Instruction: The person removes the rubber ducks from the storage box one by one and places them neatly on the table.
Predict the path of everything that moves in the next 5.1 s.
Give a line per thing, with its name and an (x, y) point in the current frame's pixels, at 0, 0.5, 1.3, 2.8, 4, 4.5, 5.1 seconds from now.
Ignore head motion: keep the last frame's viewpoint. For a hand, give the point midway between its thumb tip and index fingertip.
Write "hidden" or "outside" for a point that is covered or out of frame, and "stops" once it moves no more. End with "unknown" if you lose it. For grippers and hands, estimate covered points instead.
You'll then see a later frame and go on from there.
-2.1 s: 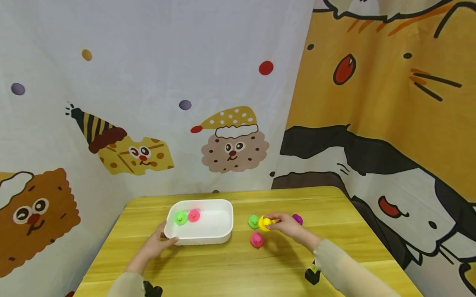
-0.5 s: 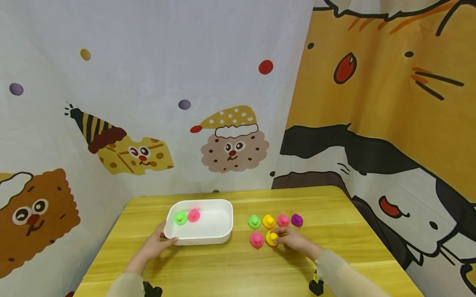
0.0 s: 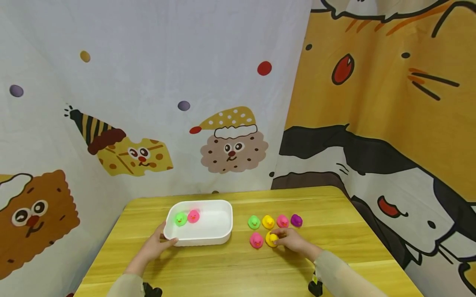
right hand: (273, 239) (274, 240) (257, 213) (201, 208) (194, 213) (193, 214) (192, 217)

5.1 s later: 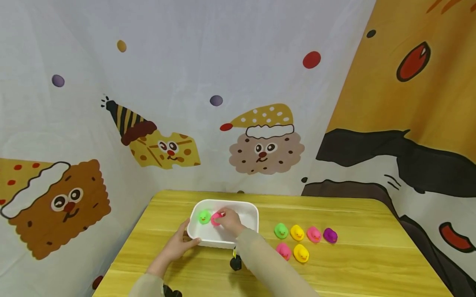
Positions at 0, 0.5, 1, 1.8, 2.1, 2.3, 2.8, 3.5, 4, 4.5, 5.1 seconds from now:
pink rubber duck: (216, 219) (218, 218) (221, 219) (227, 222) (231, 222) (234, 221) (241, 219) (259, 220) (275, 223) (292, 225) (314, 235)
right hand: (216, 218) (218, 218) (222, 218) (228, 222) (230, 222) (233, 222) (241, 219) (260, 219) (277, 222) (295, 225) (318, 236)

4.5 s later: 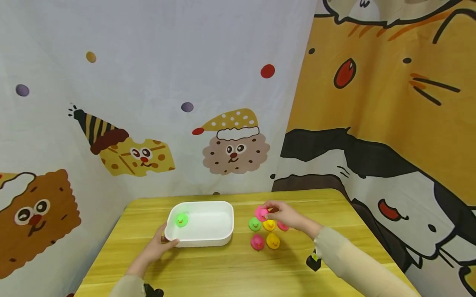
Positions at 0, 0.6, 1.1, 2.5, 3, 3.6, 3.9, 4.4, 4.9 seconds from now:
pink rubber duck: (262, 214) (281, 221) (288, 230) (289, 241) stops
right hand: (264, 213) (284, 221) (291, 230) (291, 239) (287, 227) (240, 212) (218, 210) (197, 209) (188, 211)

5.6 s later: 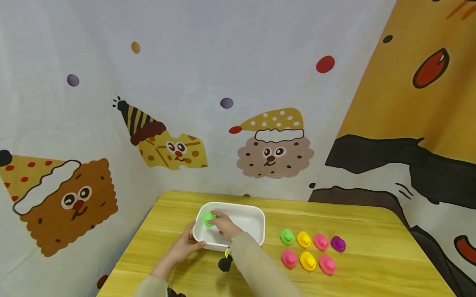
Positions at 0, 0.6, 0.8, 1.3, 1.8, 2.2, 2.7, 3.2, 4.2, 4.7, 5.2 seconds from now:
green rubber duck: (210, 219) (209, 220) (209, 221) (208, 223) (209, 222) (215, 216) (231, 212) (260, 209) (327, 225) (338, 233) (345, 240)
right hand: (210, 218) (208, 220) (208, 222) (208, 223) (209, 220) (214, 215) (231, 211) (262, 207) (333, 226) (343, 233) (350, 240)

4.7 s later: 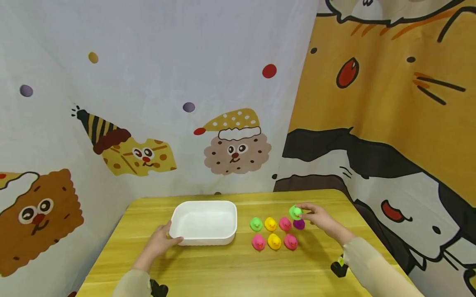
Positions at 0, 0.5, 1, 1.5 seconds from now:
green rubber duck: (295, 213) (302, 218) (309, 228) (308, 238)
right hand: (299, 212) (305, 217) (312, 228) (312, 238)

